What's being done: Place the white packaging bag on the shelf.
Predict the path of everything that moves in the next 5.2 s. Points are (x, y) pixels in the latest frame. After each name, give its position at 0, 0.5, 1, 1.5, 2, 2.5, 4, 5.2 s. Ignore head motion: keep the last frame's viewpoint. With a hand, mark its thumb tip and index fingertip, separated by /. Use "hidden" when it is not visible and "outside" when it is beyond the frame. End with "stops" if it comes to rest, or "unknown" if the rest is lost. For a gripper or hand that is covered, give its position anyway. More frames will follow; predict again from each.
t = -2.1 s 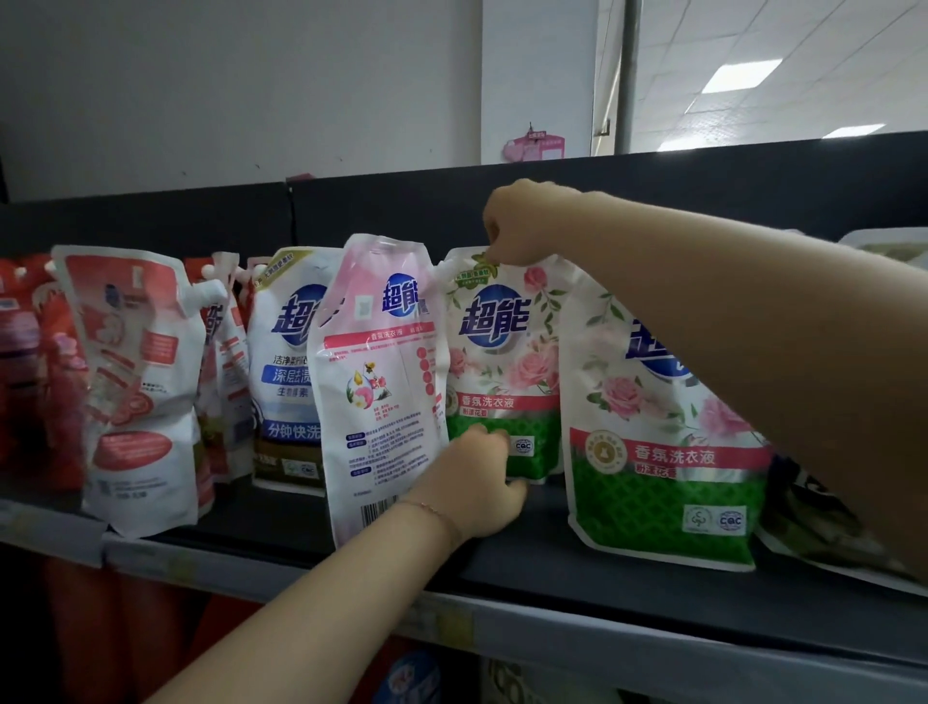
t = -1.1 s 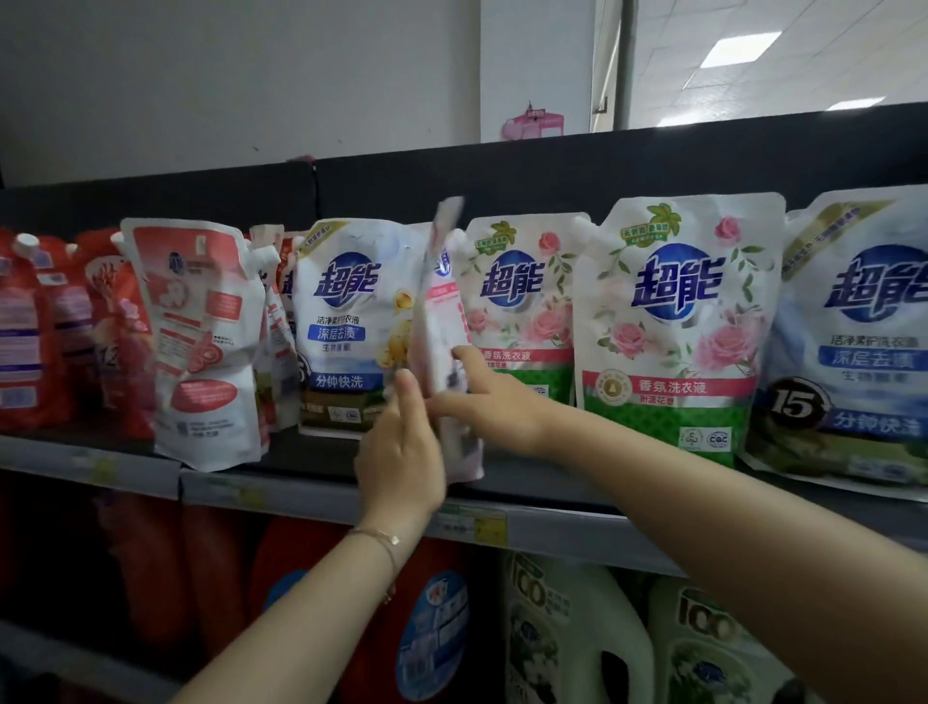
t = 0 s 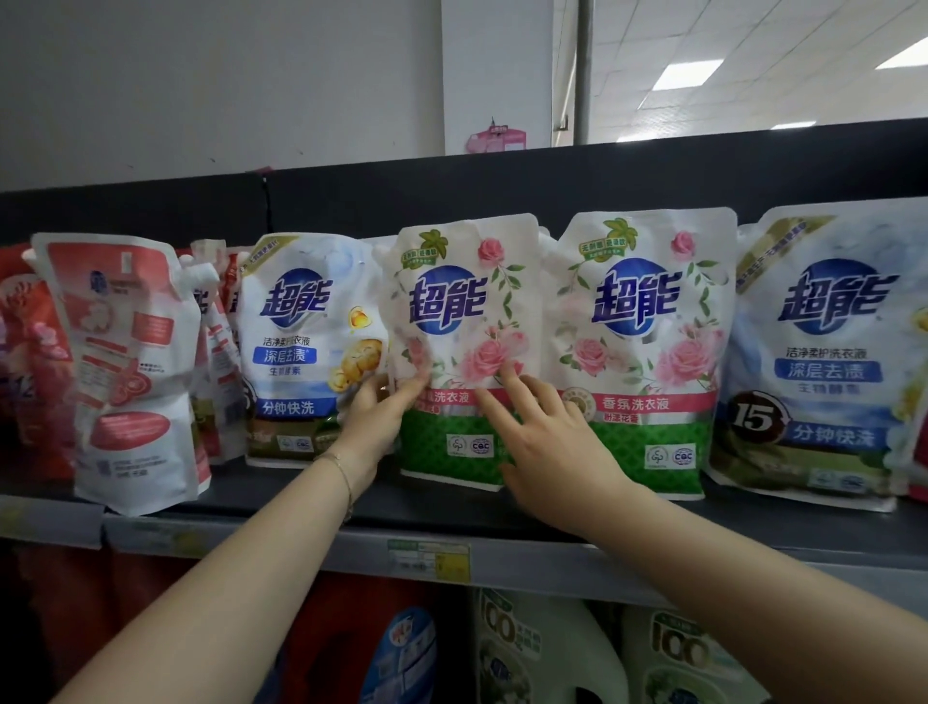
white and pink detergent pouch: (128, 372) (128, 372) (128, 372) (128, 372) (128, 372) (128, 372) (124, 380) (157, 365)
left hand: (426, 366)/(404, 366) (398, 351)/(402, 357) (391, 358)/(402, 356) (378, 435)/(364, 401) (330, 438)/(311, 399) (235, 433)/(230, 412) (56, 384)/(91, 378) (128, 435)/(65, 341)
right hand: (509, 457)/(485, 380) (427, 453)/(419, 362) (429, 452)/(420, 349) (399, 468)/(399, 406) (375, 478)/(377, 439) (253, 463)/(266, 421) (118, 429)/(151, 414) (128, 444)/(173, 397)

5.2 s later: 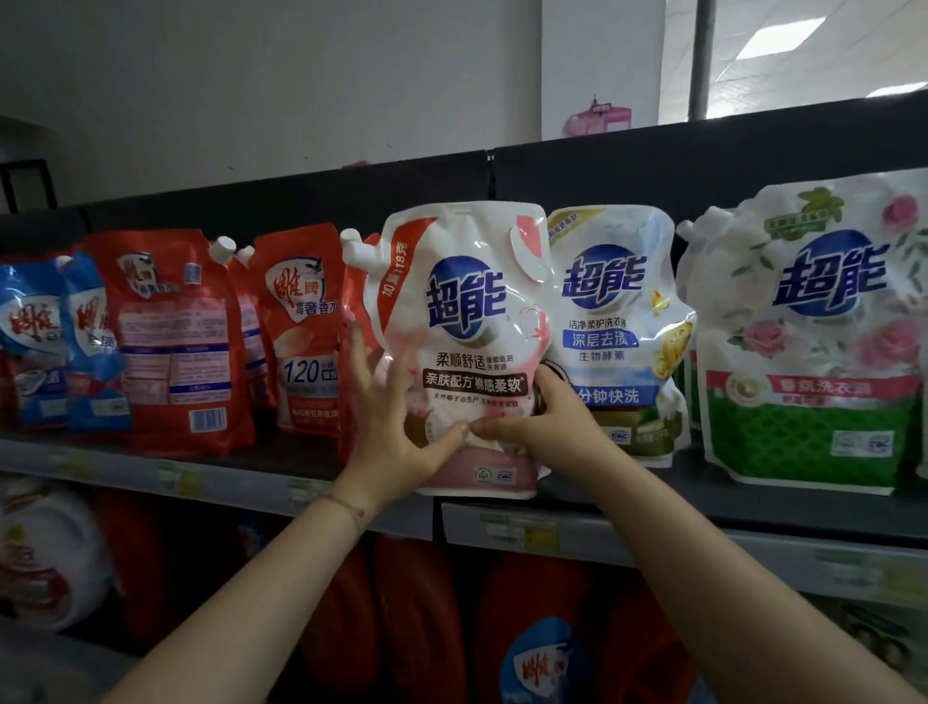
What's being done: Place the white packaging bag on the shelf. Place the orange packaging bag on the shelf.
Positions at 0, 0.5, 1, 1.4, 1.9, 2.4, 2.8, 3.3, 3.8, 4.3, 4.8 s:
white and pink detergent pouch: (464, 348) (452, 344) (470, 342) (469, 342) (467, 334) (464, 339) (471, 337) (475, 339) (484, 336) stops
left hand: (475, 421)/(420, 322) (493, 467)/(433, 341) (488, 467)/(392, 329) (470, 469)/(441, 326) (551, 423)/(554, 305) (611, 406)/(605, 321) (616, 428)/(566, 320) (503, 441)/(416, 336) (485, 434)/(430, 330) (319, 434)/(315, 415) (299, 415)/(319, 360)
right hand: (472, 431)/(490, 382) (465, 406)/(489, 367) (488, 389)/(536, 358) (506, 433)/(492, 362) (585, 442)/(609, 320) (622, 423)/(639, 317) (600, 416)/(593, 331) (477, 428)/(484, 330) (474, 426)/(482, 328) (348, 412)/(369, 382) (332, 399)/(349, 351)

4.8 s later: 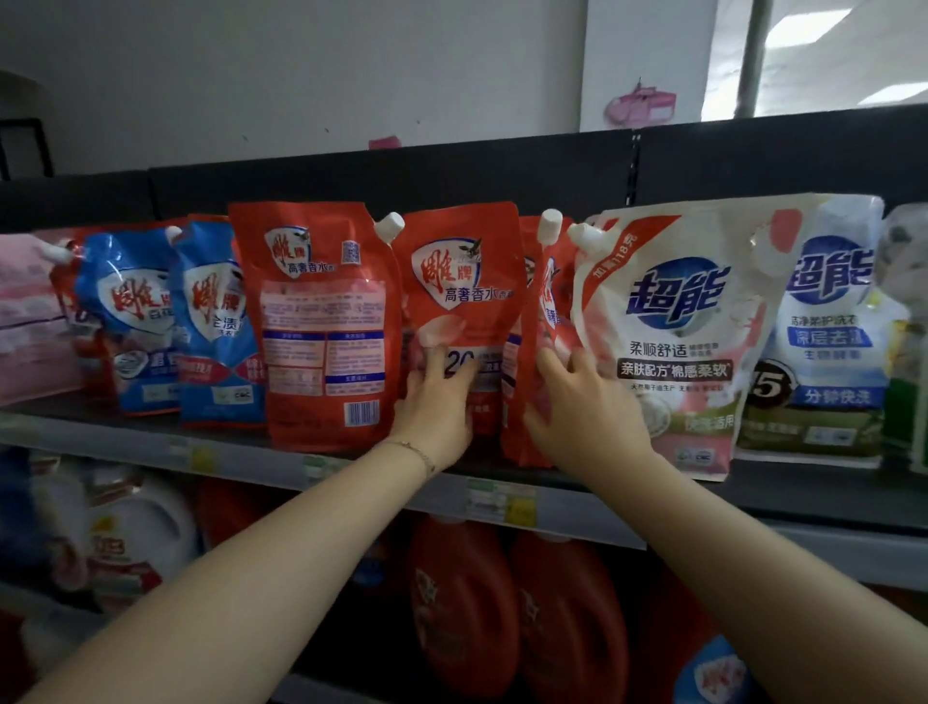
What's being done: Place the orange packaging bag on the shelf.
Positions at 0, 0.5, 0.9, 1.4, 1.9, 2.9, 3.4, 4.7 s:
orange-red detergent pouch: (539, 341) (540, 342) (518, 338) (494, 341) (495, 341) (491, 345) (475, 334) (483, 336)
left hand: (461, 409)/(479, 351) (488, 385)/(493, 312) (453, 374)/(466, 365) (425, 362)/(438, 368) (484, 369)/(438, 354) (469, 370)/(443, 366) (450, 365)/(423, 353) (530, 430)/(485, 310)
right hand: (529, 396)/(540, 344) (520, 381)/(535, 392) (463, 366)/(473, 381) (433, 388)/(437, 389) (529, 373)/(540, 359) (512, 375)/(527, 343) (499, 348)/(521, 313) (535, 280)/(546, 250)

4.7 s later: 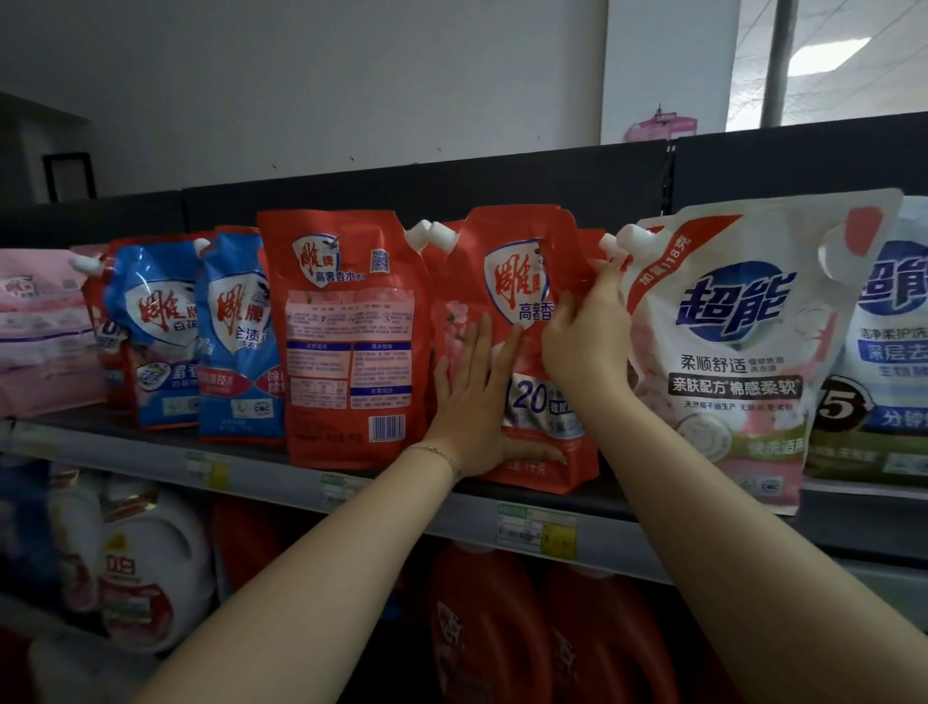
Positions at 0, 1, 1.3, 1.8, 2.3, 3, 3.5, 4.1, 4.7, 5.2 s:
orange-red detergent pouch: (515, 348) (536, 344) stops
orange-red detergent pouch: (348, 340) (348, 340) (348, 340) (348, 340) (348, 340) (348, 340) (348, 340) (334, 333) (338, 331) (277, 311)
left hand: (566, 452)/(517, 321) (475, 364)/(453, 355) (500, 334)/(459, 343) (482, 333)/(510, 363) (482, 318)/(442, 284) (508, 362)/(467, 320) (388, 368)/(385, 356) (346, 408)/(299, 352) (390, 435)/(311, 348) (364, 387)/(293, 314)
right hand: (572, 288)/(583, 257) (495, 414)/(495, 362) (499, 418)/(503, 361) (497, 417)/(500, 361) (482, 421)/(482, 372) (504, 425)/(500, 358) (453, 388)/(466, 389) (369, 362)/(428, 334) (357, 374)/(389, 382) (303, 345)/(311, 365)

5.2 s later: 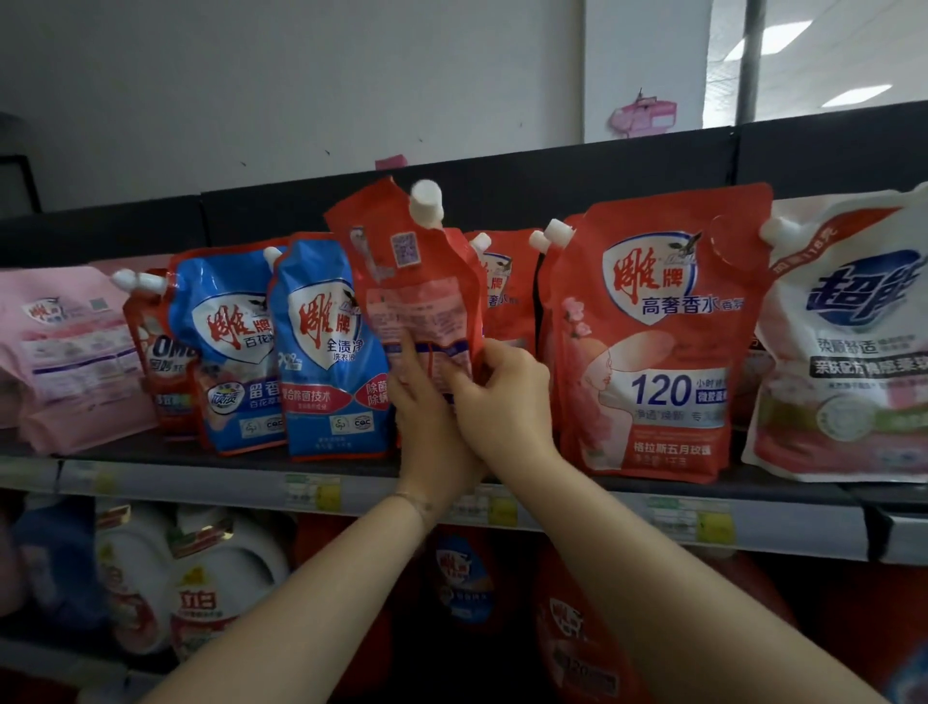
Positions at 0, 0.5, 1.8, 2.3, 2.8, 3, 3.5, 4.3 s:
orange-red detergent pouch: (420, 322) (471, 336) (466, 343) (466, 346) (463, 346) (470, 344) (469, 347) (475, 336)
left hand: (509, 394)/(417, 323) (441, 398)/(451, 368) (468, 384)/(456, 370) (436, 344)/(444, 362) (425, 304)/(427, 295) (396, 290)/(406, 300) (401, 251)/(380, 232) (437, 222)/(442, 244)
right hand: (447, 355)/(455, 375) (419, 373)/(464, 336) (489, 391)/(537, 352) (491, 391)/(547, 346) (458, 399)/(505, 367) (460, 407)/(498, 350) (442, 406)/(483, 340) (441, 426)/(451, 348)

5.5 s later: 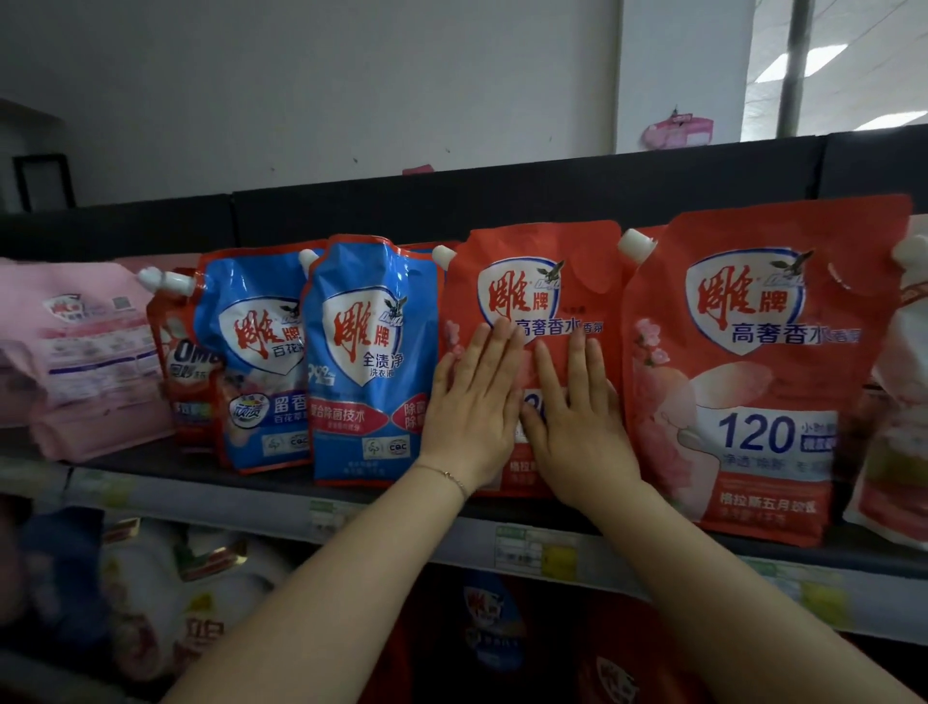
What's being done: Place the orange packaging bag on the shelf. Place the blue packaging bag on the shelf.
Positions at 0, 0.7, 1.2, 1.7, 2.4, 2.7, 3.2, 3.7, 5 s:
blue detergent pouch with red band: (370, 360) (370, 360) (362, 360) (350, 356) (388, 354) (382, 354) (395, 357) stops
blue floral detergent pouch with red border: (258, 357) (258, 357) (258, 357) (258, 357) (258, 357) (258, 357) (259, 358) (228, 361) (245, 353)
left hand: (517, 389)/(512, 330) (352, 461)/(341, 441) (359, 428)/(327, 377) (352, 411)/(310, 366) (363, 410)/(347, 343) (296, 405)/(291, 361) (219, 366)/(228, 353) (177, 366)/(186, 360) (165, 344)/(158, 335)
right hand: (524, 398)/(545, 339) (416, 489)/(422, 475) (354, 462)/(433, 363) (339, 441)/(361, 337) (350, 449)/(366, 349) (304, 441)/(330, 369) (236, 446)/(257, 393) (220, 442)/(224, 365) (187, 443)/(211, 351)

